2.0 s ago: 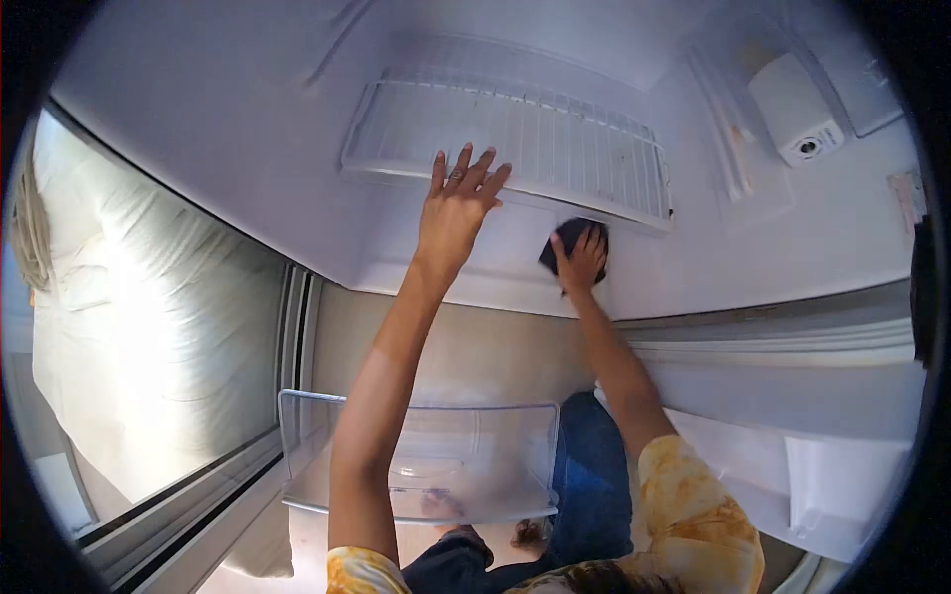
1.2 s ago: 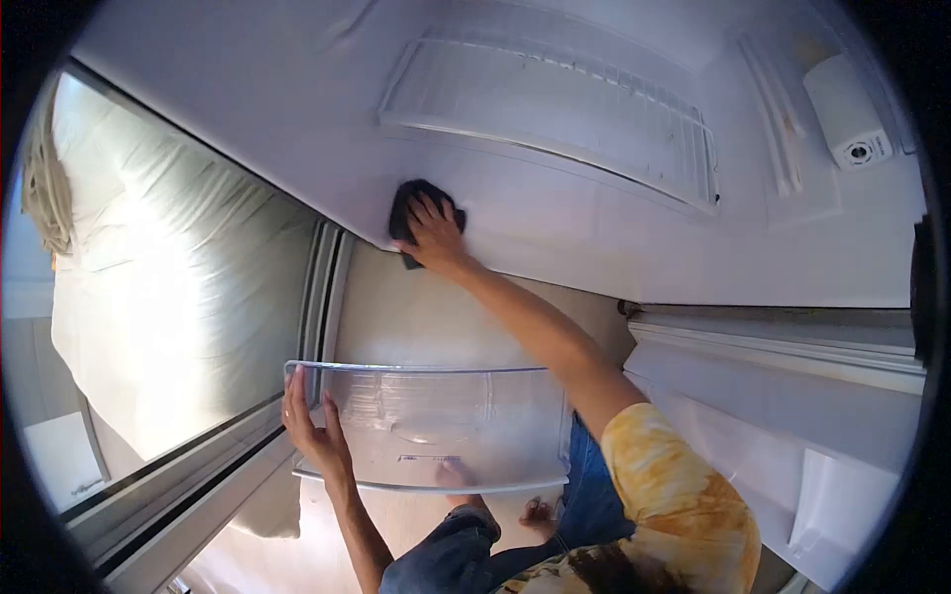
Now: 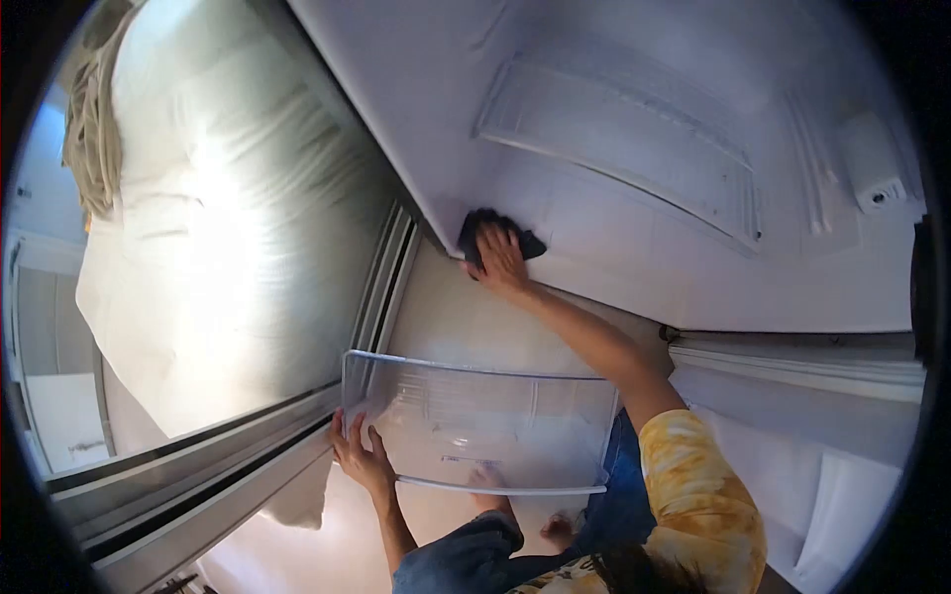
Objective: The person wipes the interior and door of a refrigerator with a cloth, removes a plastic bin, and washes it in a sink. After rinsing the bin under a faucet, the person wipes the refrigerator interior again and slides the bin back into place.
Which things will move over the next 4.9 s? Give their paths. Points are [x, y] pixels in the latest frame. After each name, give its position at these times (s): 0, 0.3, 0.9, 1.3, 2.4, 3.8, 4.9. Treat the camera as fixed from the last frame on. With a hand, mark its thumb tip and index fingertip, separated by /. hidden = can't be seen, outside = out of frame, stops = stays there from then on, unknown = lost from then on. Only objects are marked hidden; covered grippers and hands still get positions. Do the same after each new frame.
dark cleaning cloth: [496, 239] [572, 289] [645, 441] [648, 414] hidden hidden hidden
clear plastic fridge bin: [478, 423] [479, 426] [509, 429] [507, 421] outside hidden hidden
left hand: [371, 432]/[361, 415] [371, 437]/[359, 416] [349, 431]/[337, 407] [349, 428]/[339, 406] outside unknown
right hand: [470, 260]/[473, 228] [563, 299]/[543, 299] [605, 427]/[633, 405] [602, 423]/[634, 399] unknown

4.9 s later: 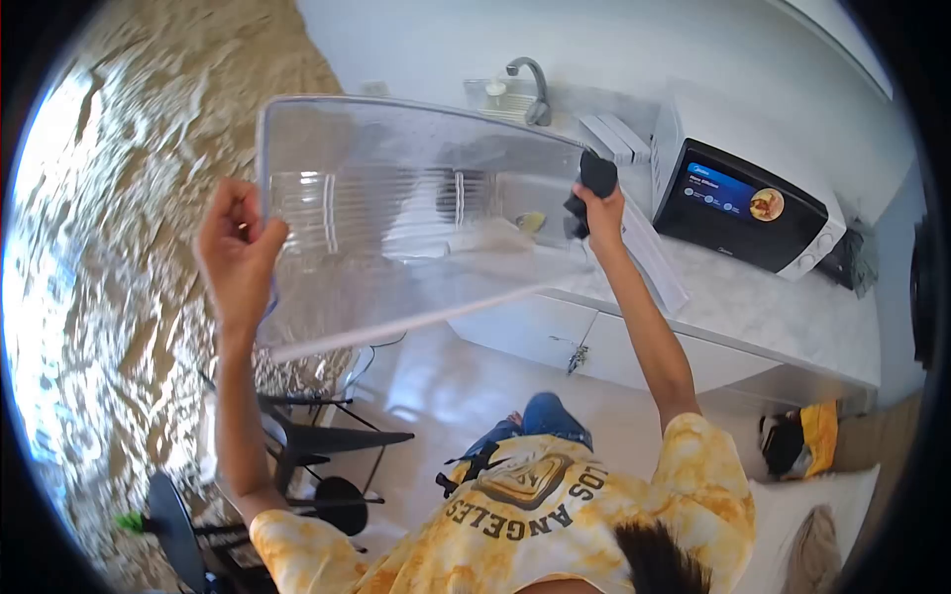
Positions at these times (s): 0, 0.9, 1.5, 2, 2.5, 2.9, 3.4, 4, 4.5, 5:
dark cleaning cloth: [593, 184] [526, 97] [555, 222] stops
clear plastic fridge bin: [416, 223] [490, 135] [486, 114] [486, 120] [486, 125] [493, 135] [473, 110] [496, 96] [489, 85] [453, 101]
left hand: [276, 222]/[263, 215] [456, 91]/[448, 85] [473, 84]/[464, 81] [480, 81]/[471, 80] [484, 73]/[476, 80] [492, 88]/[494, 74] [492, 60]/[488, 64] [494, 36]/[481, 44] [470, 25]/[459, 31] [374, 95]/[399, 107]
right hand: [577, 187]/[589, 174] [536, 98]/[536, 101] [525, 156]/[527, 163] [509, 94]/[500, 104] [520, 93]/[512, 92] [498, 82]/[488, 91] [521, 139]/[523, 147] [549, 128]/[544, 139] [550, 107]/[546, 116] [456, 87]/[487, 90]

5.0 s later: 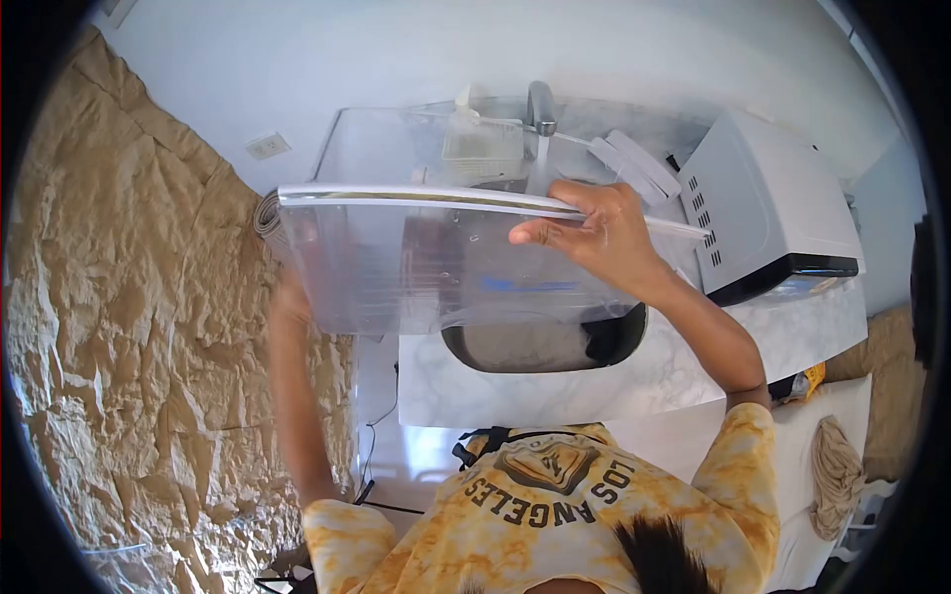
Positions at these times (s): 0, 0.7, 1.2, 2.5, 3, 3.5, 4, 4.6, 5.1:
clear plastic fridge bin: [475, 230] [528, 233] [585, 243] [626, 224] [605, 195] [464, 214] [400, 242] [427, 271] [438, 253]
left hand: [293, 223]/[341, 222] [424, 259]/[471, 238] [498, 272]/[521, 271] [570, 276]/[575, 278] [521, 239]/[528, 241] [464, 208]/[477, 206] [409, 213]/[425, 201] [430, 251]/[434, 239] [399, 234]/[408, 224]
right hand: [516, 242]/[566, 227] [523, 287]/[524, 258] [548, 274]/[543, 246] [520, 260]/[521, 254] [427, 352]/[428, 336] [687, 327]/[694, 296] [591, 259]/[567, 271] [524, 193]/[515, 215] [537, 196]/[521, 204]

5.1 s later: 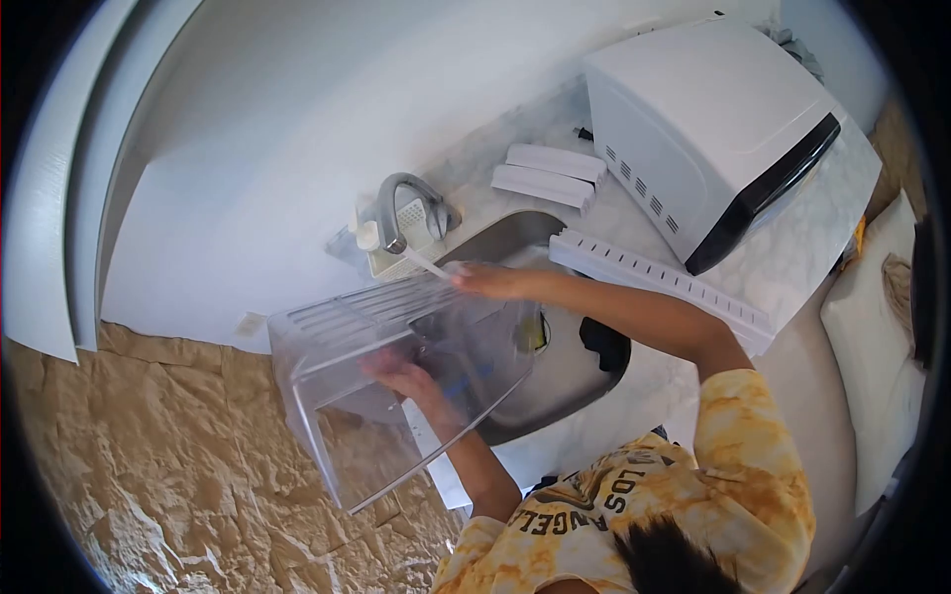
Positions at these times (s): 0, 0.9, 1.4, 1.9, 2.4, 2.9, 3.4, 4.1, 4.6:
dark cleaning cloth: [605, 343] [605, 343] [605, 343] [605, 343] [605, 343] [605, 343] [605, 343] [607, 350] [436, 292]
clear plastic fridge bin: [401, 371] [399, 389] [418, 401] [395, 427] [350, 437] [331, 436] [490, 394] [476, 454] [486, 454]
left hand: [363, 371]/[372, 352] [378, 365]/[383, 352] [382, 366]/[389, 354] [366, 403]/[374, 389] [349, 419]/[358, 405] [310, 423]/[319, 409] [432, 370]/[396, 386] [474, 398]/[430, 398] [438, 280]/[424, 270]
right hand: [453, 279]/[454, 283] [417, 280]/[429, 296] [387, 320]/[362, 308] [488, 301]/[486, 315] [447, 289]/[444, 296] [477, 291]/[481, 295] [490, 395]/[476, 401] [555, 325]/[551, 317] [422, 277]/[422, 268]

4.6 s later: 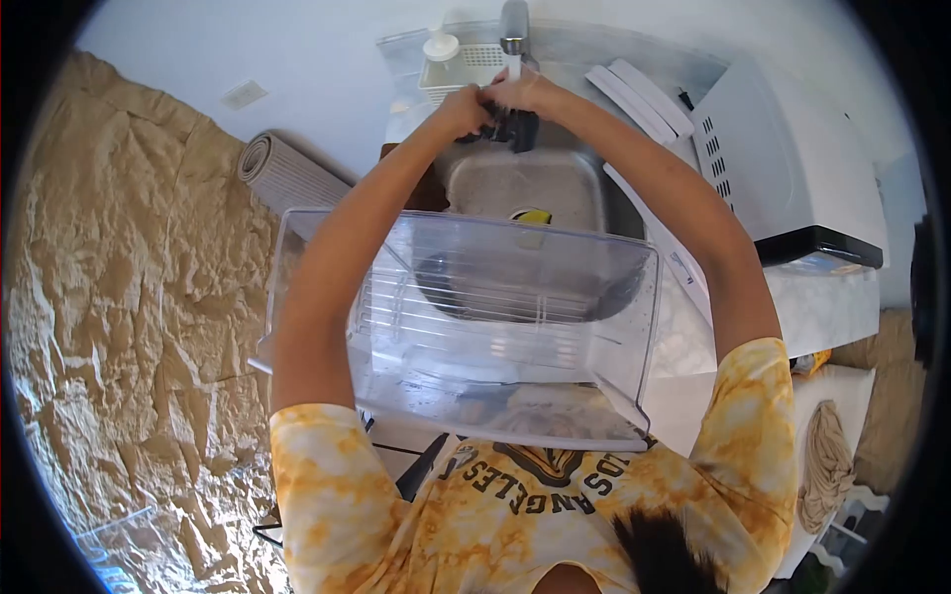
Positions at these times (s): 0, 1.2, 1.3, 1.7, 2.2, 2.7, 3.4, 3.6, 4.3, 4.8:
dark cleaning cloth: [502, 125] [527, 158] [510, 161] [524, 125] [500, 125] [520, 128] [482, 124] [476, 121] [462, 130] [401, 124]
left hand: [501, 119]/[485, 105] [532, 129]/[530, 113] [542, 139]/[534, 127] [543, 69]/[530, 80] [492, 61]/[503, 105] [531, 97]/[522, 97] [516, 82]/[515, 73] [499, 72]/[502, 81] [460, 70]/[462, 107] [456, 45]/[434, 82]
right hand: [490, 105]/[490, 99] [540, 105]/[539, 97] [529, 97]/[524, 86] [511, 159]/[512, 127] [499, 119]/[501, 103] [525, 118]/[508, 112] [465, 153]/[454, 148] [464, 167]/[470, 162] [455, 158]/[453, 132] [534, 91]/[499, 90]

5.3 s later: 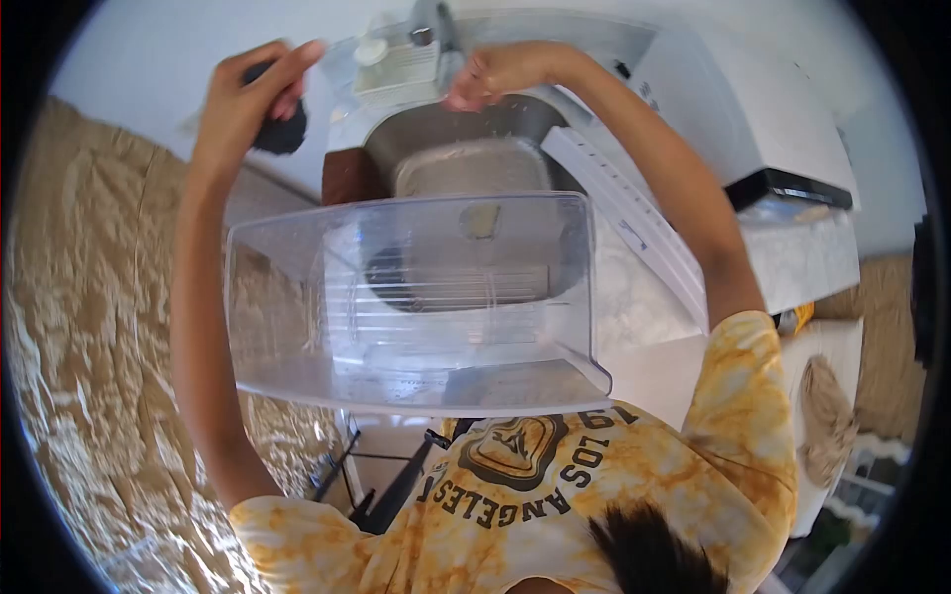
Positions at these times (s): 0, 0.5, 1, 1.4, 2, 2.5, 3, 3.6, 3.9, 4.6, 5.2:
dark cleaning cloth: [278, 116] [314, 185] [212, 190] [222, 183] [240, 171] [184, 176] [70, 317] [80, 380] [83, 370] [87, 338] [93, 398]
clear plastic fridge bin: [423, 300] [422, 295] [406, 279] [269, 170] [454, 135] [365, 165] [308, 202] [310, 237] [319, 232] [348, 209] [312, 228]
left hand: [317, 47]/[288, 93] [355, 227]/[326, 197] [246, 156]/[241, 161] [201, 207]/[226, 183] [230, 108]/[239, 107] [185, 110]/[213, 98] [54, 217]/[115, 168] [177, 375]/[87, 228] [188, 366]/[102, 211] [213, 331]/[111, 182] [214, 409]/[87, 245]
right hand: [464, 109]/[443, 100] [552, 89]/[556, 72] [366, 405]/[392, 371] [383, 323]/[423, 317] [543, 253]/[527, 255] [438, 349]/[449, 349] [387, 404]/[389, 390] [326, 318]/[304, 299] [321, 178]/[278, 135] [487, 143]/[504, 107] [479, 165]/[481, 162]

